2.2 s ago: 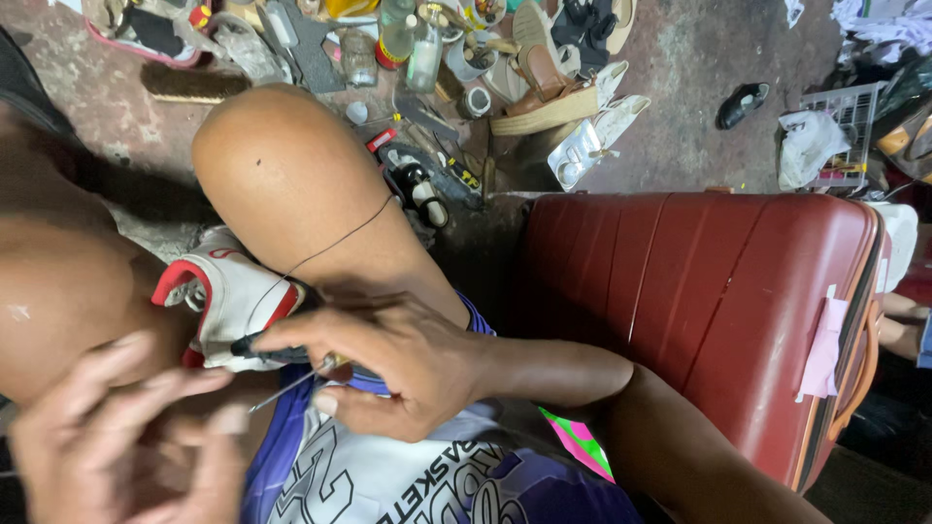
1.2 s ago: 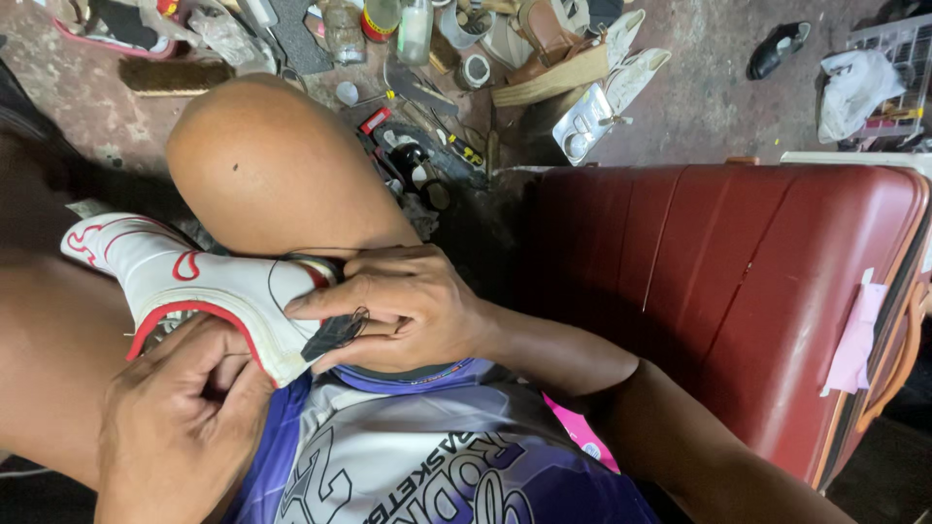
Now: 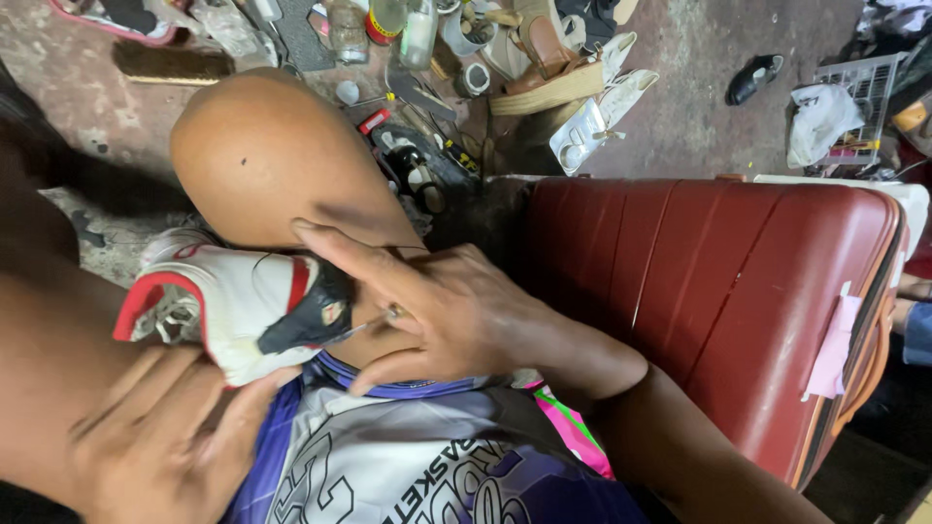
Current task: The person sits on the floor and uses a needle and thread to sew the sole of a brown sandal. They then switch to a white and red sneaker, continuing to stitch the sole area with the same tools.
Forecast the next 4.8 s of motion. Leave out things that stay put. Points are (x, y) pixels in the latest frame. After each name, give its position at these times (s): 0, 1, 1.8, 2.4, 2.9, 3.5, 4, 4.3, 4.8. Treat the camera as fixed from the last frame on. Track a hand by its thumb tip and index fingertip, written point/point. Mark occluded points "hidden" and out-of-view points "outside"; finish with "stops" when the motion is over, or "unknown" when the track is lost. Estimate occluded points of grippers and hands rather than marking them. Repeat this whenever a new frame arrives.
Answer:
white and red sneaker: (233, 303) (129, 246) (161, 243) (182, 240) (206, 235) (145, 204) (159, 115) hidden hidden
brown wedge sandal with woven sole: (542, 41) (534, 50) (609, 51) outside outside (373, 156) (238, 259) (248, 256) (183, 237)
stitching awl with wooden handle: (382, 317) hidden hidden hidden hidden hidden (277, 210) (254, 197) (229, 293)
left hand: (280, 371)/(248, 342) (193, 251)/(171, 221) unknown
right hand: (367, 404)/(319, 226) (545, 55)/(565, 25) (641, 36)/(650, 33) outside outside (457, 17)/outside (219, 216)/(221, 151) (192, 214)/(207, 145) (244, 288)/(183, 268)

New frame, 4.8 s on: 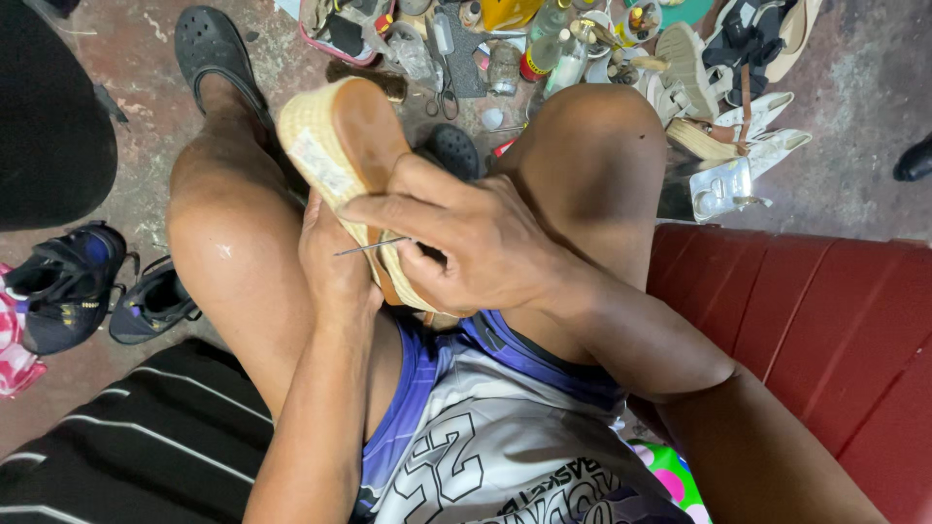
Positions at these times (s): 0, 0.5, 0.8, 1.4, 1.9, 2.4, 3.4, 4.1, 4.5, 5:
white and red sneaker: hidden hidden hidden (388, 156) (396, 174) (407, 194) (411, 198) (384, 178) (387, 181) (376, 169)
brown wedge sandal with woven sole: (364, 182) (383, 205) (383, 206) (343, 241) (260, 303) (246, 314) (260, 313) (279, 305) (291, 302) (302, 290)
stitching awl with wooden handle: (390, 243) (436, 222) (444, 198) (509, 180) (411, 313) (413, 389) (430, 427) (359, 320) (377, 291) (368, 252)
left hand: (342, 183)/(353, 156) (348, 180)/(365, 154) (337, 181)/(359, 163) (332, 193)/(353, 169) (320, 218)/(342, 190) (315, 225)/(336, 197) (311, 225)/(334, 201) (313, 224)/(338, 204) (298, 232)/(321, 214) (308, 226)/(330, 212)
right hand: (401, 242)/(361, 208) (411, 220)/(397, 202) (416, 219)/(414, 195) (468, 198)/(458, 181) (418, 401)/(371, 340) (407, 387)/(369, 363) (404, 407)/(401, 383) (337, 322)/(309, 306) (332, 310)/(335, 295) (336, 282)/(341, 276)

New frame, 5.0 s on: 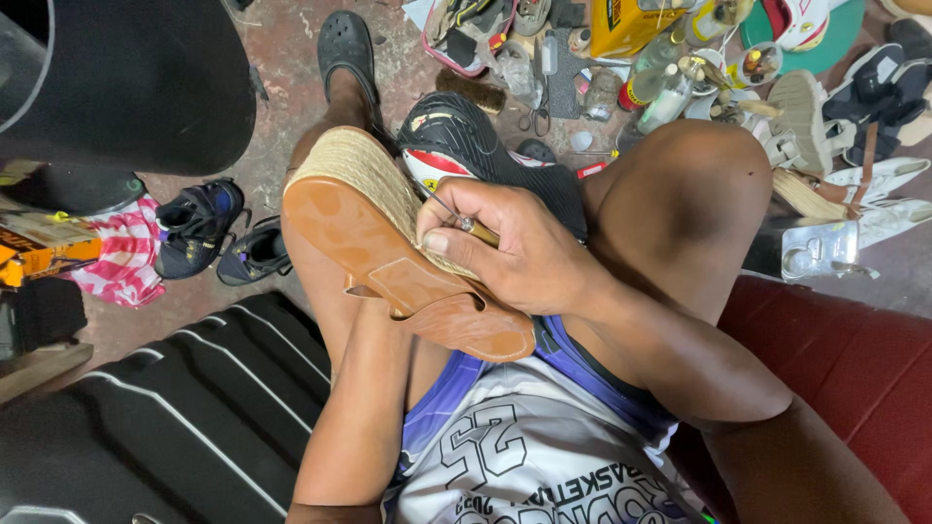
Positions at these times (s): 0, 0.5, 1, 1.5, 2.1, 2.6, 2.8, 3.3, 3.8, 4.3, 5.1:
white and red sneaker: (473, 157) (456, 146) (450, 142) (453, 133) hidden hidden hidden hidden (457, 167) (432, 146) (444, 158)
brown wedge sandal with woven sole: (393, 250) (410, 238) (422, 230) (443, 221) (440, 168) (433, 172) (433, 170) (424, 170) (408, 177) (417, 181) (423, 194)
stitching awl with wooden handle: (463, 221) (480, 199) (511, 204) (506, 198) (448, 235) (572, 182) (607, 158) (649, 152) (703, 103) (759, 119) (663, 176)
left hand: (405, 199)/(425, 190) (419, 195)/(439, 191) (406, 198)/(424, 192) (407, 191)/(421, 179) (409, 159)/(419, 135) (389, 151)/(406, 134) (390, 149)/(401, 128) (373, 151)/(385, 121) (358, 161)/(371, 137) (369, 169)/(377, 148) (370, 167)/(383, 149)
right hand: (431, 242)/(435, 239) (448, 216)/(443, 223) (473, 216)/(468, 202) (489, 204)/(493, 188) (434, 258)/(451, 231) (556, 193)/(510, 179) (597, 178)/(546, 152) (584, 179)/(583, 125) (670, 114)/(683, 94) (723, 152)/(713, 101) (630, 195)/(613, 199)

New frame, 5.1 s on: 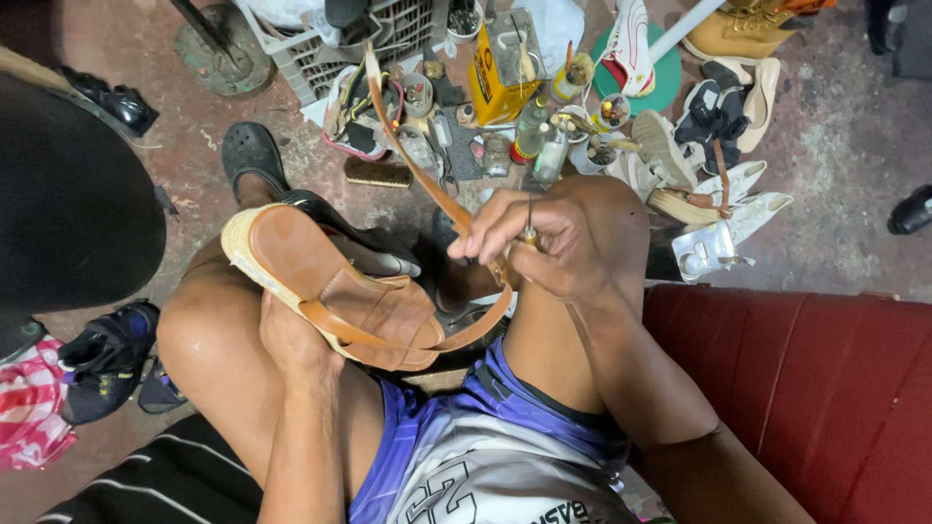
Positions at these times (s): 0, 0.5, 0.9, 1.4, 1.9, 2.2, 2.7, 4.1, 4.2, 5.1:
white and red sneaker: (357, 245) (356, 238) (356, 238) (362, 239) (362, 241) (355, 233) (348, 231) (310, 247) (310, 245) (334, 241)
brown wedge sandal with woven sole: (332, 288) (330, 298) (328, 301) (328, 300) (329, 297) (322, 294) (325, 293) (373, 223) (370, 213) (404, 174)
stitching awl with wooden handle: (529, 233) (476, 333) (470, 335) (469, 336) (506, 250) (473, 273) (438, 285) (472, 232) (478, 228) (520, 204)
left hand: (285, 270)/(297, 249) (292, 276)/(303, 255) (291, 276)/(305, 257) (291, 274)/(309, 258) (292, 277)/(315, 261) (303, 278)/(320, 263) (307, 280)/(324, 261) (297, 258)/(317, 233) stops
right hand: (509, 253)/(491, 261) (449, 332)/(415, 359) (455, 336)/(429, 357) (458, 332)/(428, 353) (465, 261)/(454, 262) (456, 290)/(419, 265) (409, 301)/(412, 282) (453, 234)/(453, 242) (455, 234)/(457, 239) (494, 202)/(485, 206)

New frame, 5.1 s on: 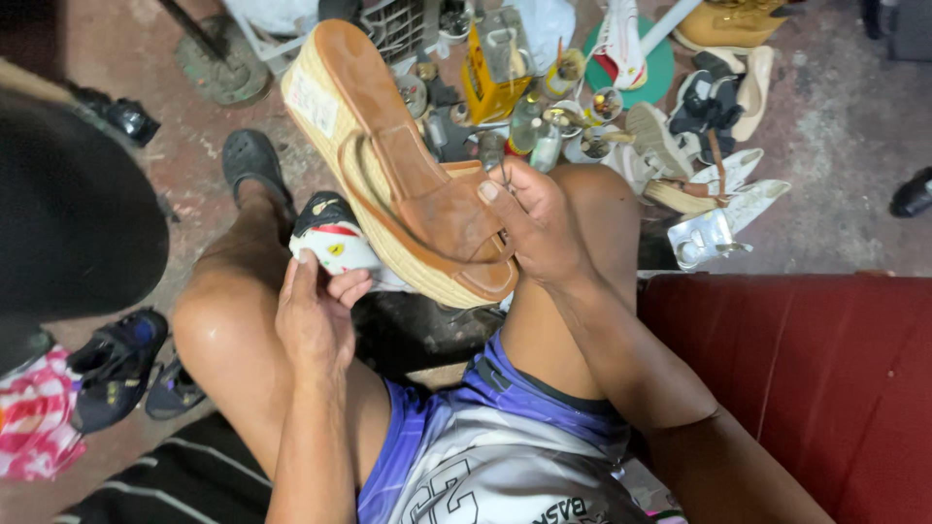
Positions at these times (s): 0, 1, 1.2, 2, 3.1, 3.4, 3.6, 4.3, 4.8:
white and red sneaker: (335, 240) (349, 243) (350, 244) (352, 243) (354, 245) (352, 246) (350, 245) (342, 252) (337, 248)
brown wedge sandal with woven sole: (396, 167) (599, 43) (607, 52) (599, 43) (519, 93) (510, 102) (500, 124) (694, 60) (673, 100)
stitching awl with wooden handle: (510, 189) hidden hidden (609, 145) (577, 169) (575, 171) (563, 177) (696, 106) (694, 134)
right hand: (485, 189)/(476, 194) (586, 132)/(570, 89) (608, 134)/(573, 99) (586, 126)/(585, 132) (545, 152)/(553, 141) (540, 154)/(547, 145) (531, 163)/(538, 155) (671, 92)/(663, 101) (681, 132)/(672, 136)

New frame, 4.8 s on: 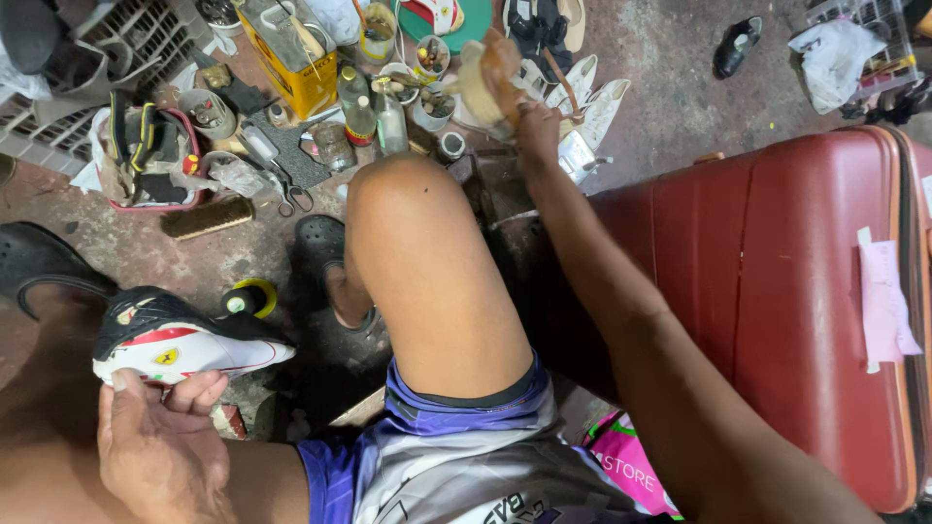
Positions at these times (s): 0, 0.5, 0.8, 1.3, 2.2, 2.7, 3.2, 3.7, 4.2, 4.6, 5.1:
white and red sneaker: (182, 344) (209, 335) (218, 345) (245, 362) (171, 347) (215, 372) (210, 376) (238, 377) (247, 386) (256, 376) (247, 383)
brown wedge sandal with woven sole: (492, 80) (513, 104) stops
stitching awl with wooden handle: (530, 102) (542, 109) (495, 115) (283, 354) (300, 335) (496, 189) (326, 366) (341, 360) (323, 380) (322, 369) (310, 376)
black sewing thread: hidden hidden hidden hidden (266, 371) (363, 295) (368, 296) (368, 292) (357, 304) (363, 291) (355, 300)
left hand: (120, 382)/(146, 350) (130, 365)/(166, 340) (169, 369)/(200, 361) (271, 374)/(262, 380) (298, 382)/(272, 375) (259, 389)/(235, 382) (277, 401)/(242, 387) outside (256, 410)/(257, 391) (244, 395)/(213, 434) (219, 416)/(227, 404)
right hand: (525, 95)/(519, 101) (576, 91)/(565, 89) (490, 121)/(466, 140) (289, 357)/(260, 354) (277, 365)/(272, 346) (493, 139)/(485, 161) (309, 427)/(266, 334) (298, 419)/(262, 340) (300, 423)/(253, 364) (292, 418)/(246, 356) (287, 426)/(231, 363)

